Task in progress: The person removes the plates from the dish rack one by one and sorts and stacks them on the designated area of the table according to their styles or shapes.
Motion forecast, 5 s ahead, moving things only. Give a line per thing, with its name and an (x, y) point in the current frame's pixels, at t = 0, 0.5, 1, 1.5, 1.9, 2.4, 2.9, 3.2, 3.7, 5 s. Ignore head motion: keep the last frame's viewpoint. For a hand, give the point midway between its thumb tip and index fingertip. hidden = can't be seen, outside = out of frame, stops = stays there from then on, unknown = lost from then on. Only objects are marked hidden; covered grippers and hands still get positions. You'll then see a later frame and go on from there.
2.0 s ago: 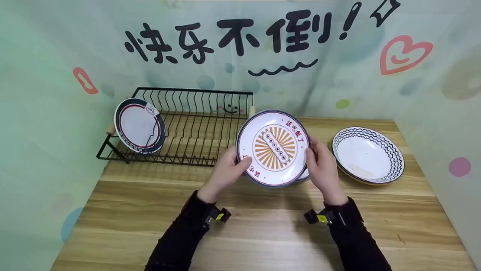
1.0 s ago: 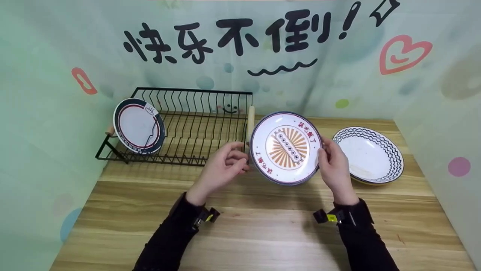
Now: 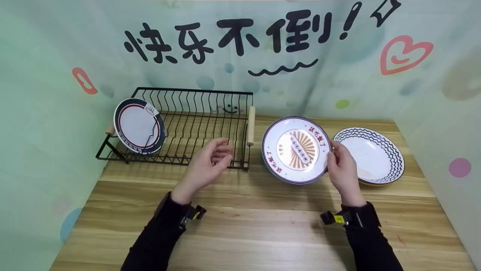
white plate with orange sunburst pattern: (297, 150) (298, 151) (298, 153) (298, 154) (299, 156) (299, 158) (300, 160) (299, 160) (299, 160) (292, 157)
left hand: (229, 143) (222, 140) (213, 139) (205, 140) (199, 139) (195, 141) (190, 141) (188, 141) (179, 137) (166, 132)
right hand: (329, 142) (330, 143) (329, 144) (329, 145) (329, 147) (329, 149) (329, 150) (328, 150) (326, 152) (321, 151)

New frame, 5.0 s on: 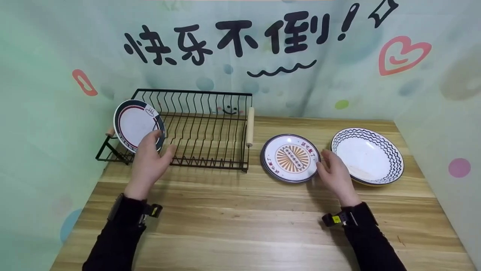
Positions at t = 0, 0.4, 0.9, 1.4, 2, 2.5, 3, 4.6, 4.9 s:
left hand: (165, 133) (156, 130) (142, 127) (131, 127) (123, 127) (120, 123) (117, 122) (119, 131) (119, 133)
right hand: (320, 151) (318, 150) (317, 150) (317, 150) (314, 149) (313, 149) (309, 149) unknown

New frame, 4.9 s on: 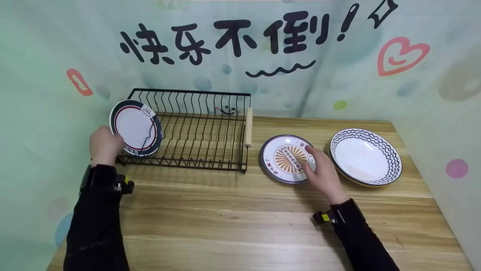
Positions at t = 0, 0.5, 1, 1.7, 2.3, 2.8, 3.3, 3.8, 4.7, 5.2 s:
white plate with dark teal rim and red ring: (136, 128) (136, 128) (136, 128) (133, 126) (124, 117) (127, 107) (145, 104) (160, 105) (185, 114) (198, 122)
left hand: (115, 133) (116, 135) (116, 135) (112, 133) (104, 125) (107, 118) (123, 117) (139, 114) (162, 125) (174, 131)
right hand: (303, 150) (303, 148) (298, 147) (293, 147) stops

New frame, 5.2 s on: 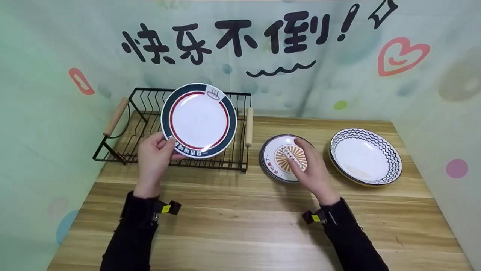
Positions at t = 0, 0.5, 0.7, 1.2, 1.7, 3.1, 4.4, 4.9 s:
white plate with dark teal rim and red ring: (198, 121) (213, 126) (217, 128) (232, 133) (243, 138) (265, 147) (283, 147) (290, 150)
left hand: (175, 130) (187, 134) (191, 136) (205, 139) (216, 143) (237, 152) (228, 148) (219, 151)
right hand: (291, 144) (290, 144) (290, 144) (289, 143) (288, 144) (293, 148) (311, 150) (315, 151)

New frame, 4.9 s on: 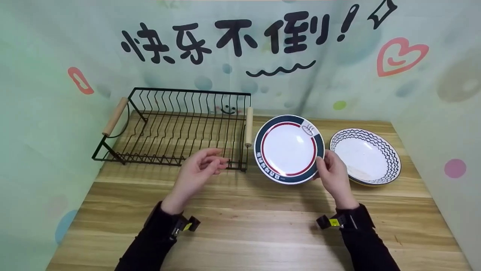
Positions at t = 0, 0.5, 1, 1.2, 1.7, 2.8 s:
white plate with dark teal rim and red ring: (289, 150) (293, 152) (295, 155) (295, 156) stops
left hand: (219, 150) (214, 154) (208, 157) (205, 157) (199, 161) (186, 167)
right hand: (314, 151) (317, 153) (318, 156) (318, 157) stops

